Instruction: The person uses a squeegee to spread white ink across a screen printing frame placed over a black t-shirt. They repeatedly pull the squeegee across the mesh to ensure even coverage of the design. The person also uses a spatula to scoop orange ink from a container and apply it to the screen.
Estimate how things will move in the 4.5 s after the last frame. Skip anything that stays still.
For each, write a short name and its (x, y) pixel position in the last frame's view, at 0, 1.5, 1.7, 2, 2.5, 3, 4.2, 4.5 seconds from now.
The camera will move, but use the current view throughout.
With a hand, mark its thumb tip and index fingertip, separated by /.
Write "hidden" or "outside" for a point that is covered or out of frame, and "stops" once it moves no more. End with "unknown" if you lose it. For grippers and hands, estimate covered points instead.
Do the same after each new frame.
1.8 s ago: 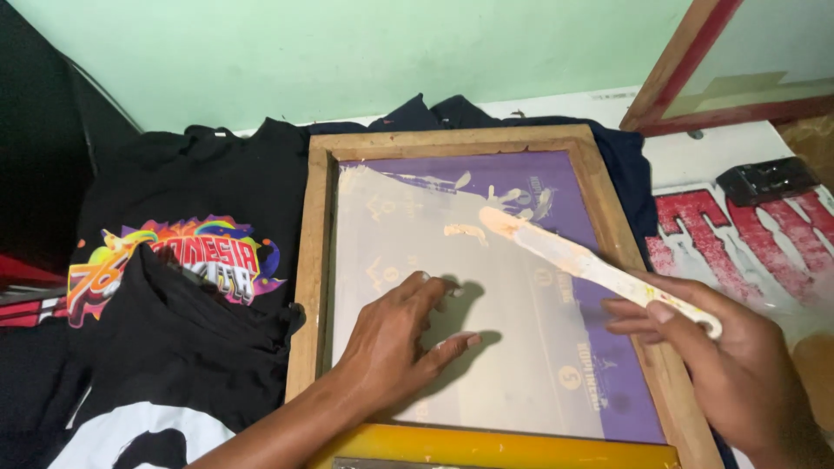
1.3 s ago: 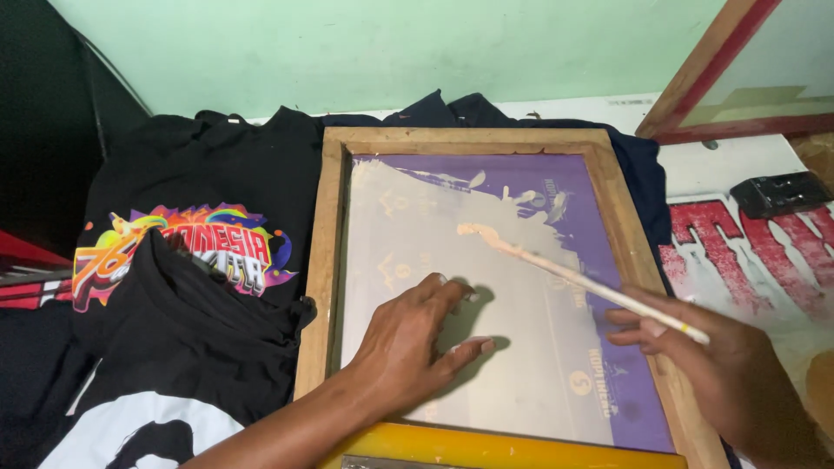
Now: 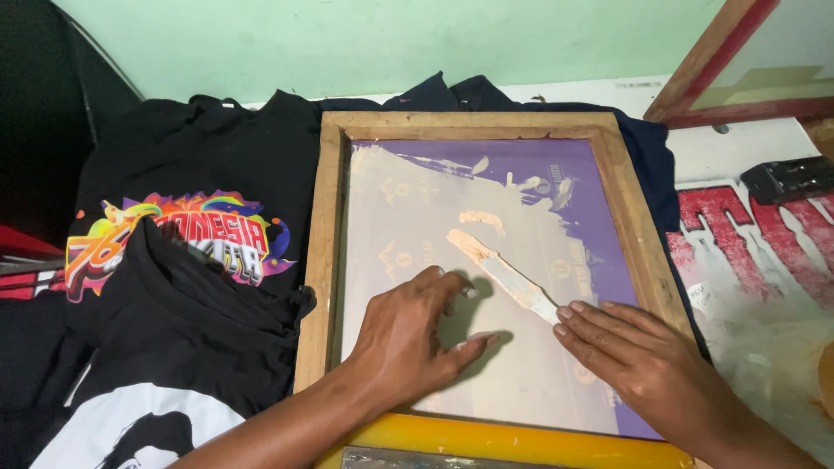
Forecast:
white plastic spatula: (542, 305) outside outside outside outside outside outside outside
orange ink tub in clear plastic bag: (818, 384) (818, 384) (818, 384) (818, 384) (805, 383) (770, 219) (767, 176) (767, 176)
wooden squeegee with yellow blade: (508, 453) (508, 453) (508, 453) (508, 453) (508, 453) (508, 453) (474, 434) (480, 437)
left hand: (490, 337)/(469, 289) (591, 378)/(585, 310) (713, 418)/(710, 317) (789, 455)/(799, 305) (780, 423)/(769, 345) (737, 248)/(723, 211) outside/(493, 468) outside
right hand: (594, 360)/(555, 329) outside outside outside (777, 460)/(818, 442) (757, 273)/(791, 251) outside outside

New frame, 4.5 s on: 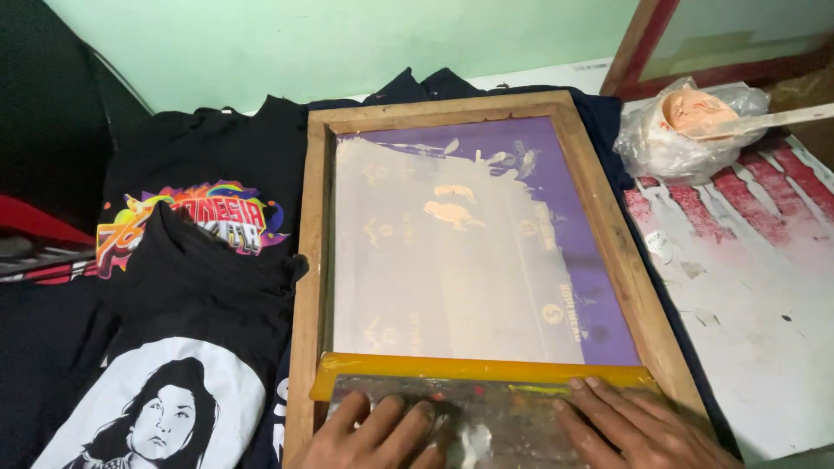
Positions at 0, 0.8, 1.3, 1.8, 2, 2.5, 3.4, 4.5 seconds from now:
wooden squeegee with yellow blade: (480, 406) (510, 282) (502, 202) (467, 157) (459, 153) (452, 142) (450, 181) (463, 264)
left hand: (430, 432)/(424, 445) (413, 272)/(424, 273) (413, 175)/(401, 170) (402, 141)/(411, 116) (400, 141)/(406, 116) (395, 133)/(398, 111) (382, 181)/(379, 166) (380, 263)/(375, 276)
right hand: outside/(555, 408) (600, 303)/(582, 278) (556, 213)/(560, 190) (531, 176)/(537, 157) (529, 173)/(537, 159) (514, 155)/(520, 141) (533, 199)/(531, 189) (565, 301)/(547, 275)

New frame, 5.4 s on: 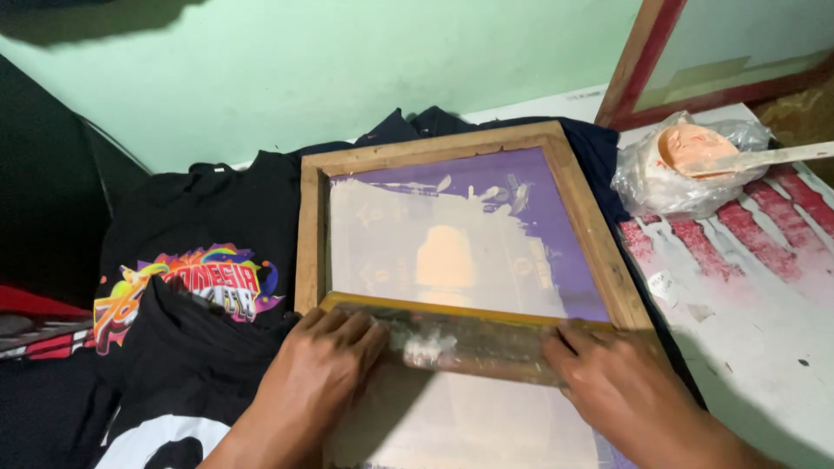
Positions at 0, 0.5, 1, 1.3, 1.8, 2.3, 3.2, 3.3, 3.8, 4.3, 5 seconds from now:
wooden squeegee with yellow blade: (467, 343) (485, 443) (481, 289) (449, 189) (449, 255) (474, 379) (461, 232) (452, 206) (454, 259) (477, 400) (486, 358)
left hand: (381, 350)/(373, 347) (380, 437)/(386, 451) (378, 286)/(373, 283) (375, 178)/(375, 167) (375, 272)/(369, 257) (379, 407)/(381, 388) (380, 214)/(378, 211) (377, 189)/(378, 176) (381, 254)/(380, 244) (372, 419)/(379, 393) (370, 364)/(374, 357)
right hand: (584, 370)/(553, 346) outside/(581, 441) (578, 347)/(563, 327) (522, 215)/(528, 198) (539, 278)/(533, 275) (590, 424)/(570, 389) (546, 276)/(544, 250) (531, 248)/(535, 229) (540, 303)/(539, 308) (589, 448)/(579, 413) (611, 392)/(582, 371)

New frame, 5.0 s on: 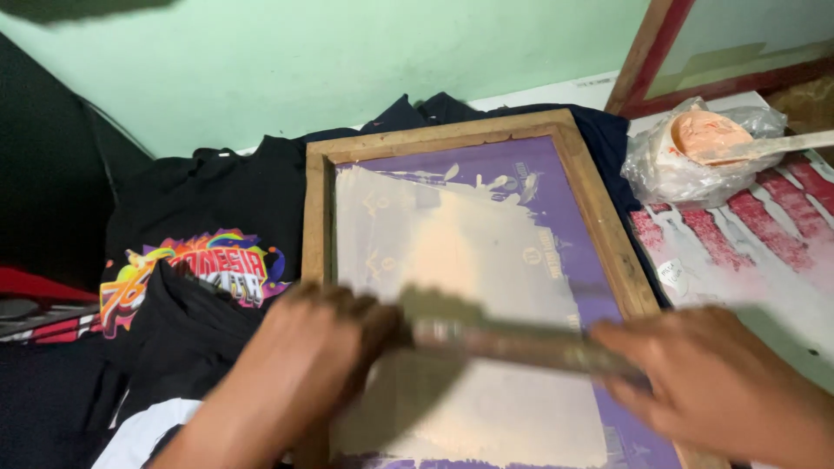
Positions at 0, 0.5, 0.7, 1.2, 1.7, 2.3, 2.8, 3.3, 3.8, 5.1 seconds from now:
wooden squeegee with yellow blade: (498, 344) (453, 191) (453, 216) (481, 346) (496, 450) (468, 207) (455, 212) (474, 321) (501, 448) (462, 267)
left hand: (383, 347)/(387, 340) (382, 181)/(381, 170) (377, 217)/(379, 197) (382, 354)/(384, 344) (391, 436)/(380, 465) (380, 194)/(375, 194) (387, 204)/(386, 193) (385, 332)/(380, 321) (383, 437)/(378, 461) (385, 273)/(374, 270)
right hand: (622, 380)/(593, 360) (533, 223)/(533, 207) (536, 244)/(536, 234) (591, 401)/(577, 371) outside/(609, 456) (549, 229)/(552, 214) (539, 251)/(535, 238) (594, 362)/(565, 339) outside/(602, 455) (570, 294)/(552, 289)

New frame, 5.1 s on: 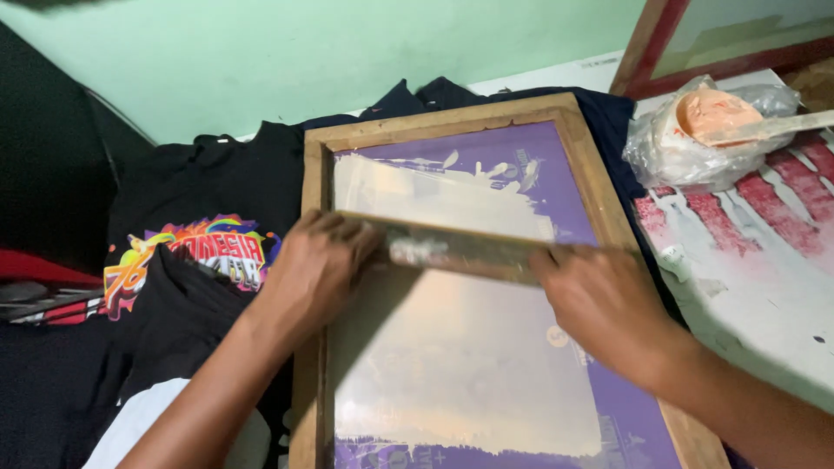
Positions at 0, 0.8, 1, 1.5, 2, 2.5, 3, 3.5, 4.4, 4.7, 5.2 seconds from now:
wooden squeegee with yellow blade: (456, 251) (494, 447) (505, 451) (456, 188) (452, 215) (472, 346) (494, 443) (494, 345) (459, 226) (466, 313) (495, 446)
left hand: (378, 259)/(368, 256) (385, 435)/(372, 458) (386, 423)/(379, 439) (376, 168)/(366, 167) (378, 216)/(373, 205) (372, 357)/(381, 336) (385, 441)/(393, 450) (385, 350)/(371, 346) (378, 220)/(376, 216) (365, 314)/(375, 294) (383, 433)/(381, 439)
right hand: (566, 278)/(548, 272) outside/(607, 443) outside/(618, 461) (542, 223)/(552, 206) (544, 245)/(537, 232) (599, 388)/(568, 353) outside/(605, 440) (620, 373)/(601, 348) (557, 252)/(547, 240) (588, 344)/(557, 329) outside/(601, 448)

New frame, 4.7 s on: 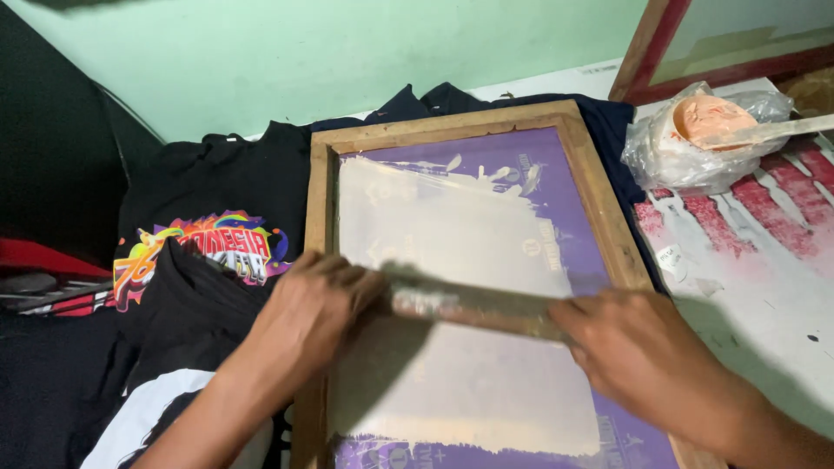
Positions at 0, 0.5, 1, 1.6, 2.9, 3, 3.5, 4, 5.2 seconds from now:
wooden squeegee with yellow blade: (469, 307) (496, 439) (505, 339) (466, 174) (495, 424) (496, 426) (517, 412) (469, 193) (496, 402)
left hand: (370, 307)/(381, 288) (386, 423)/(384, 430) (361, 344)/(368, 341) (384, 162)/(374, 165) (387, 420)/(386, 427) (386, 420)/(382, 433) (387, 403)/(395, 377) (394, 177)/(381, 171) (389, 405)/(390, 396)
right hand: (589, 339)/(558, 325) (621, 465)/(602, 444) (629, 374)/(600, 335) (550, 201)/(554, 179) (619, 450)/(600, 430) (624, 461)/(596, 439) outside/(616, 420) (565, 233)/(566, 221) (624, 424)/(602, 418)

